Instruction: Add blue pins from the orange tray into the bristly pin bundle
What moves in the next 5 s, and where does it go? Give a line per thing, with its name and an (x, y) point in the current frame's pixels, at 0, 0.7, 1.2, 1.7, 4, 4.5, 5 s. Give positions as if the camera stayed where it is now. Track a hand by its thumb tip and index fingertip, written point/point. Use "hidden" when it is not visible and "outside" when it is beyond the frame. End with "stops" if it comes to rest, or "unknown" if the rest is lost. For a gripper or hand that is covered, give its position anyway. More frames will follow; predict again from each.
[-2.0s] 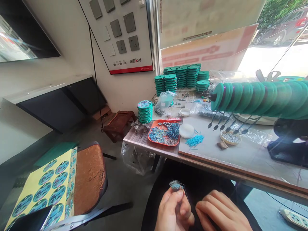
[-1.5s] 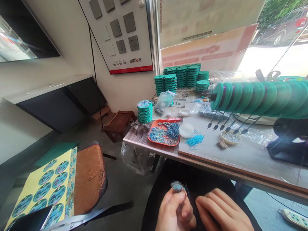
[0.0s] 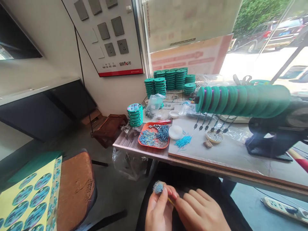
light blue bristly pin bundle: (158, 188) (164, 188) (165, 190) (165, 190) (163, 188) (165, 186) (166, 189)
left hand: (168, 188)/(172, 197) (172, 188)/(168, 200) (173, 190)/(170, 198) (174, 192)/(172, 197) (171, 187)/(169, 196) (175, 189)/(173, 193) (173, 188)/(172, 199)
right hand: (181, 200)/(182, 208) (191, 203)/(186, 204) (194, 204)/(190, 202) (192, 202)/(187, 203) (194, 201)/(188, 200) (191, 201)/(185, 204) unknown

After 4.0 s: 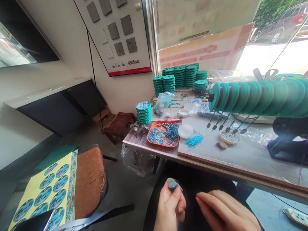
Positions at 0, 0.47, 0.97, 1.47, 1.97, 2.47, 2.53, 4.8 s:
light blue bristly pin bundle: (173, 185) (174, 183) (175, 186) (178, 189) (179, 192) (176, 193) (176, 186) (162, 181)
left hand: (181, 184)/(179, 193) (185, 187)/(182, 190) (183, 186)/(182, 196) (183, 188)/(183, 198) (184, 190)/(184, 194) (189, 191)/(186, 196) (185, 189)/(184, 192) (177, 182)/(173, 187)

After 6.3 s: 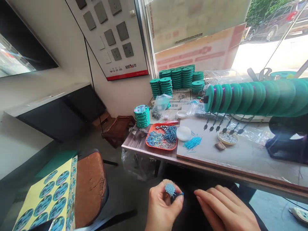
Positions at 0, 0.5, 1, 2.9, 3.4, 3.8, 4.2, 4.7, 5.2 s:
light blue bristly pin bundle: (170, 190) (171, 191) (178, 199) (173, 190) (174, 191) (178, 196) (183, 197) (188, 200) (178, 192)
small blue pin: (180, 194) (180, 194) (186, 199) (181, 191) (181, 190) (184, 192) (187, 193) (190, 194) (193, 196)
left hand: (182, 195)/(181, 196) (181, 195)/(180, 196) (183, 201)/(186, 202) (183, 191)/(183, 193) (182, 190)/(182, 191) (182, 194)/(186, 193) (185, 194)/(191, 194) (190, 197)/(195, 195) (188, 193)/(185, 201)
right hand: (207, 199)/(198, 196) (201, 198)/(195, 197) (198, 200)/(194, 205) unknown

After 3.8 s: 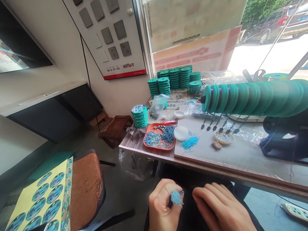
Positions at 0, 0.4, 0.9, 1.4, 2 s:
light blue bristly pin bundle: (176, 197) (180, 197) (186, 201) (175, 192) (164, 181)
small blue pin: (182, 192) (184, 194) (187, 195) (190, 196) hidden
left hand: (180, 194)/(183, 194) (183, 195)/(188, 195) (188, 197)/(192, 196) (185, 193)/(183, 202) (177, 186)/(175, 193)
right hand: (200, 195)/(194, 195) (200, 195)/(197, 200) (198, 194)/(195, 199) (200, 196)/(198, 197) (191, 194)/(189, 197)

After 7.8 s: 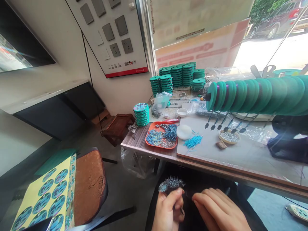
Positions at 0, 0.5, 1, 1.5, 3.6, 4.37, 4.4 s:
light blue bristly pin bundle: (163, 187) (163, 189) (164, 193) (167, 198) (170, 166) (173, 184) (173, 185)
dark gray-blue bristly bundle: (174, 184) (174, 185) (175, 187) (178, 190) (140, 132) stops
left hand: (182, 186)/(179, 195) (183, 188)/(177, 198) (182, 190)/(174, 188) (182, 194)/(168, 185) (182, 171)/(180, 167) (188, 190)/(185, 187) (187, 190)/(185, 187)
right hand: (201, 202)/(194, 202) (201, 201)/(195, 202) (201, 200)/(196, 199) (199, 192)/(200, 200) unknown

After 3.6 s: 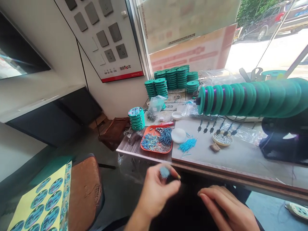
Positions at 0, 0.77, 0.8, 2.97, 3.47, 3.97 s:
light blue bristly pin bundle: (165, 173) (168, 191) (169, 192) (146, 180) (156, 198) (164, 210)
dark gray-blue bristly bundle: (135, 137) (135, 137) (135, 137) (155, 175) (168, 192) (172, 197)
left hand: (177, 177)/(175, 173) (183, 197)/(181, 194) (183, 197)/(181, 195) (160, 182)/(162, 180) (175, 194)/(171, 206) (175, 201)/(167, 192)

